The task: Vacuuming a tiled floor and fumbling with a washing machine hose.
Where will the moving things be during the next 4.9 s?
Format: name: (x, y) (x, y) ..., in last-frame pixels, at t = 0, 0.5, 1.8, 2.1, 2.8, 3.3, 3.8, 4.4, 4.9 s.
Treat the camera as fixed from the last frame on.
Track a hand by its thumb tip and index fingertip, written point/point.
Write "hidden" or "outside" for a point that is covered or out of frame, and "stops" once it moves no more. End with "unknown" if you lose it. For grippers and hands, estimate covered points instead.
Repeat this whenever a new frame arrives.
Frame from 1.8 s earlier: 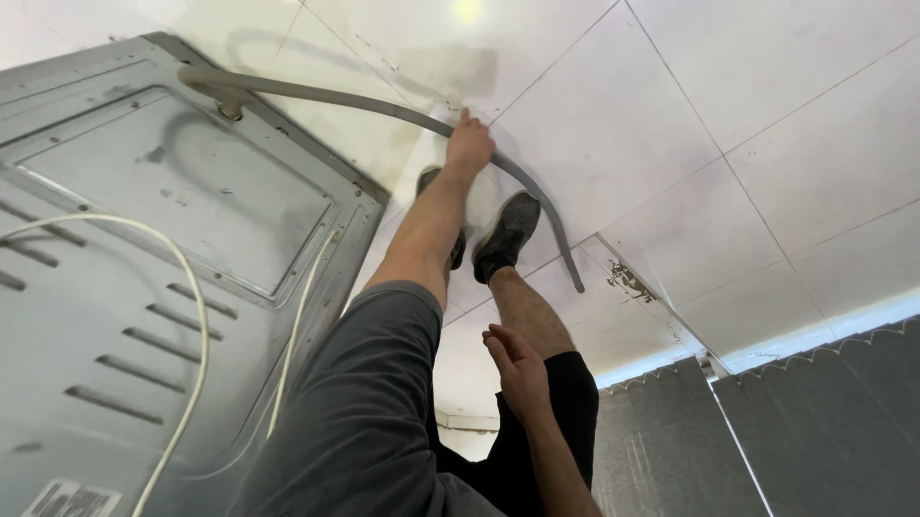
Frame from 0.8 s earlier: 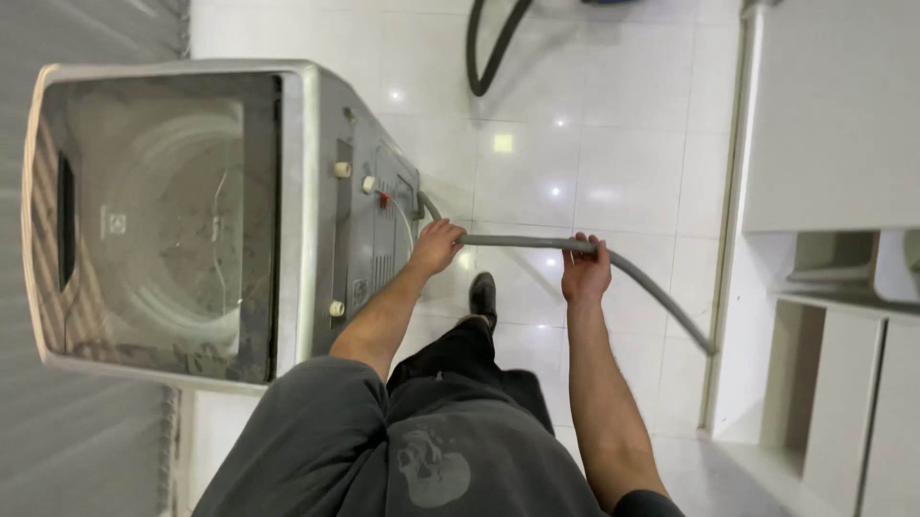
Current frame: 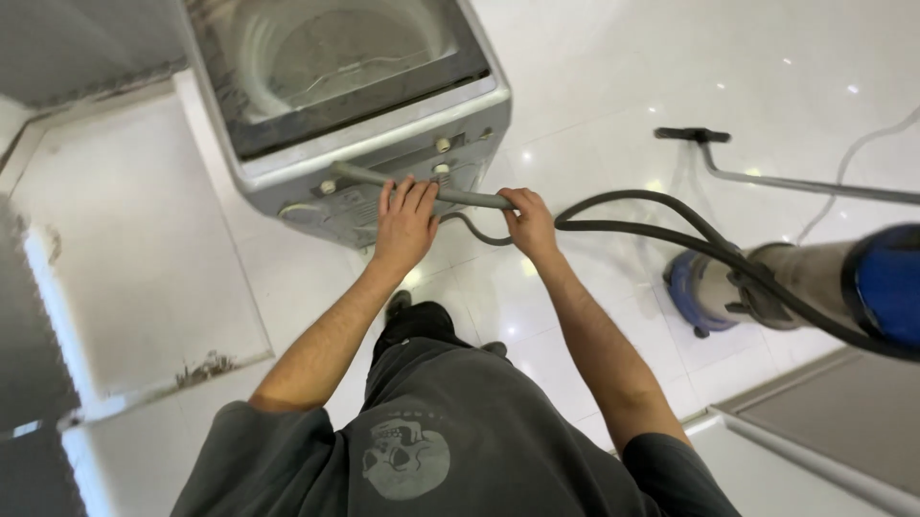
grey corrugated drain hose: (529, 213) (474, 204) (460, 235) (455, 253) (512, 281) (524, 278) (495, 187) (369, 216) (333, 200)
left hand: (435, 216)/(436, 189) (378, 226)/(369, 208) (360, 206)/(361, 209) (353, 207)/(360, 212) (466, 164)/(465, 172) (470, 159)/(467, 171) (329, 189)/(335, 193) (193, 249)/(177, 264) (270, 227)/(257, 219)
right hand: (501, 207)/(497, 193) (446, 206)/(441, 185) (452, 249)/(438, 236) (437, 266)/(427, 249) (481, 239)/(482, 210) (488, 230)/(488, 207) (435, 192)/(428, 175) (323, 221)/(321, 207) (299, 232)/(299, 221)

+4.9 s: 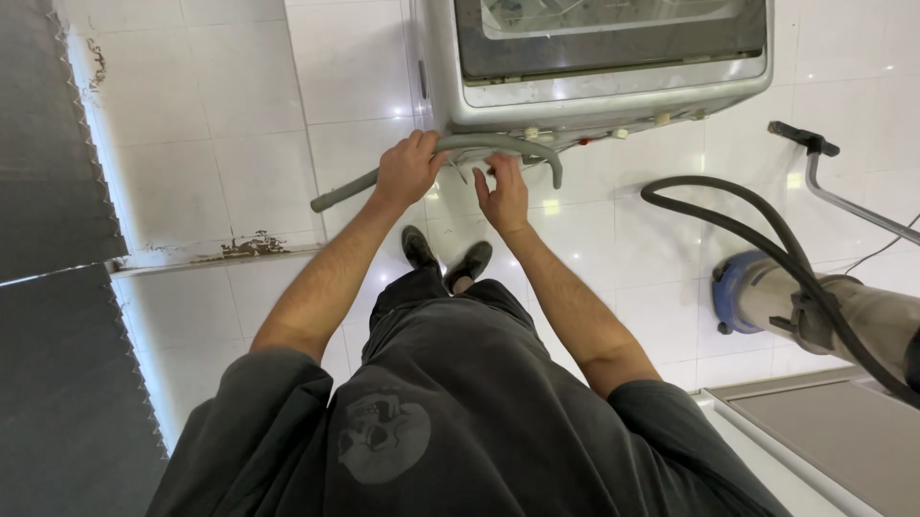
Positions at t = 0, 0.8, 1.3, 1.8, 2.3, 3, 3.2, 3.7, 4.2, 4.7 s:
grey corrugated drain hose: (525, 146) (535, 151) (538, 154) (532, 151) (569, 199) (684, 188) (661, 181) (583, 155) (571, 153) (527, 163)
white power cord: (471, 164) (471, 166) (487, 162) (487, 161) (469, 150) stops
left hand: (447, 157)/(435, 143) (443, 162)/(421, 159) (439, 164)/(420, 161) (442, 163)/(423, 162) (480, 192)/(470, 176) (497, 174)/(484, 156) (502, 163)/(498, 161) (449, 170)/(433, 161) (451, 170)/(438, 169) (438, 156)/(443, 155)
right hand: (474, 170)/(482, 160) (468, 183)/(472, 180) (489, 170)/(501, 160) (492, 164)/(497, 164) (508, 191)/(501, 174) (666, 198)/(673, 176) (643, 189)/(649, 169) (580, 163)/(583, 146) (570, 162)/(575, 150) (518, 165)/(516, 147)

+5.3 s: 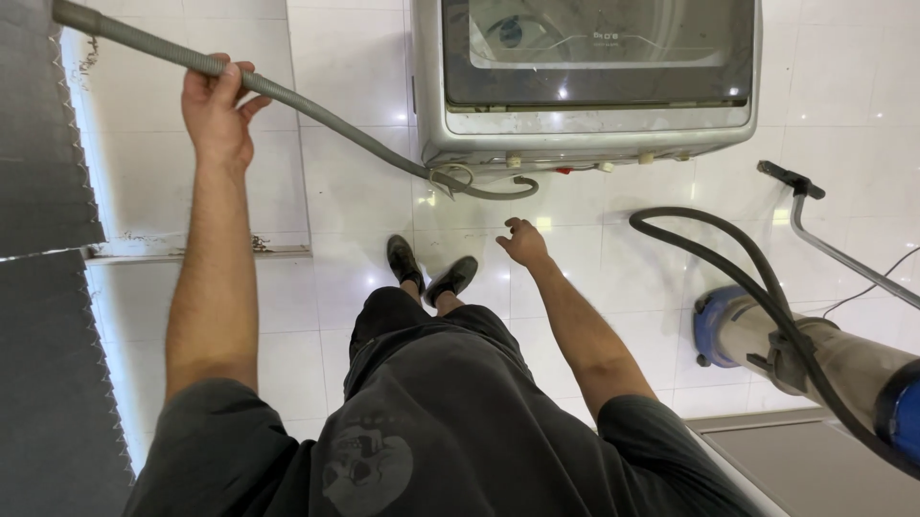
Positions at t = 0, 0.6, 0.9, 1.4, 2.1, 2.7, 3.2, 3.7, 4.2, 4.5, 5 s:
grey corrugated drain hose: (385, 154) (474, 171) (485, 164) (473, 180) (464, 173) (459, 173) (459, 178) (466, 181) stops
left hand: (232, 65)/(223, 60) (531, 170)/(551, 140) (481, 173)/(482, 158) (446, 184)/(440, 178) (438, 187)/(430, 173) (438, 184)/(426, 172) (438, 188)/(429, 175) (445, 187)/(430, 177) (437, 197)/(430, 179) stops
right hand: (497, 238)/(507, 225) (478, 170)/(500, 153) (559, 161)/(554, 165) (556, 170)/(545, 178) (528, 173)/(544, 171) (502, 182)/(504, 178) (501, 186)/(502, 184) (499, 184)/(499, 184) (509, 184)/(512, 176) (506, 187)/(505, 182) (501, 181)/(501, 179)

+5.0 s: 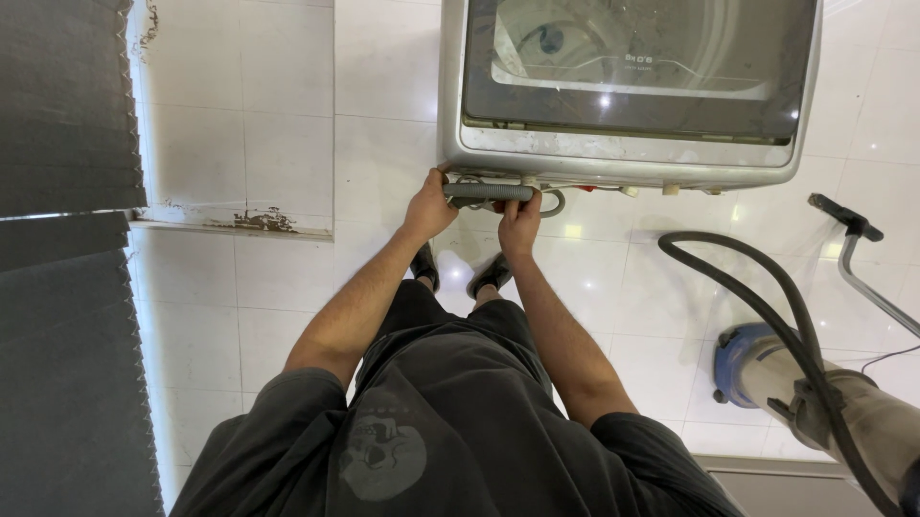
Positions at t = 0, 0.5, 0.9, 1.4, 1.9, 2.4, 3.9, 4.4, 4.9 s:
grey corrugated drain hose: (482, 190) (477, 181) (475, 177) (472, 183) (463, 183) (471, 179) (469, 181) (445, 187) (445, 187)
left hand: (452, 201)/(445, 179) (448, 199)/(442, 177) (445, 198)/(439, 172) (463, 216)/(436, 189) (401, 205)/(393, 199) (447, 207)/(441, 195) (447, 209)/(435, 185) (343, 142)/(341, 130) outside
right hand: (515, 190)/(516, 188) (516, 187)/(513, 192) (510, 186)/(512, 193) (486, 193)/(486, 187) (501, 194)/(506, 187) (478, 212)/(495, 202) (484, 219)/(507, 194) (431, 187)/(441, 185) (372, 31)/(378, 53)

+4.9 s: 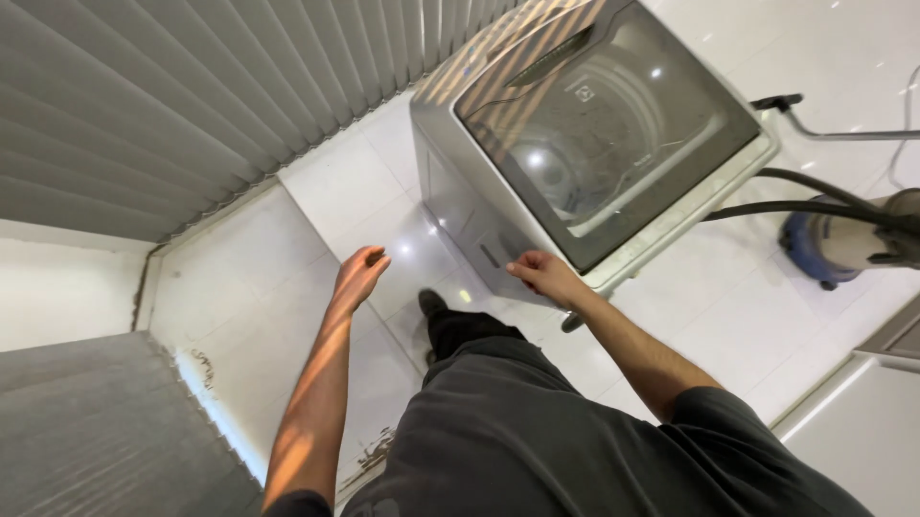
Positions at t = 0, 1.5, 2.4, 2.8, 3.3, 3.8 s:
silver top-loading washing machine: (597, 144) (558, 184) (570, 171) (571, 180) (565, 176) (561, 164)
left hand: (387, 262)/(381, 253) outside outside outside outside outside
right hand: (508, 269)/(514, 277) (440, 87)/(448, 122) (440, 107)/(439, 130) (444, 109)/(438, 136) (447, 96)/(441, 121) (450, 84)/(439, 119)

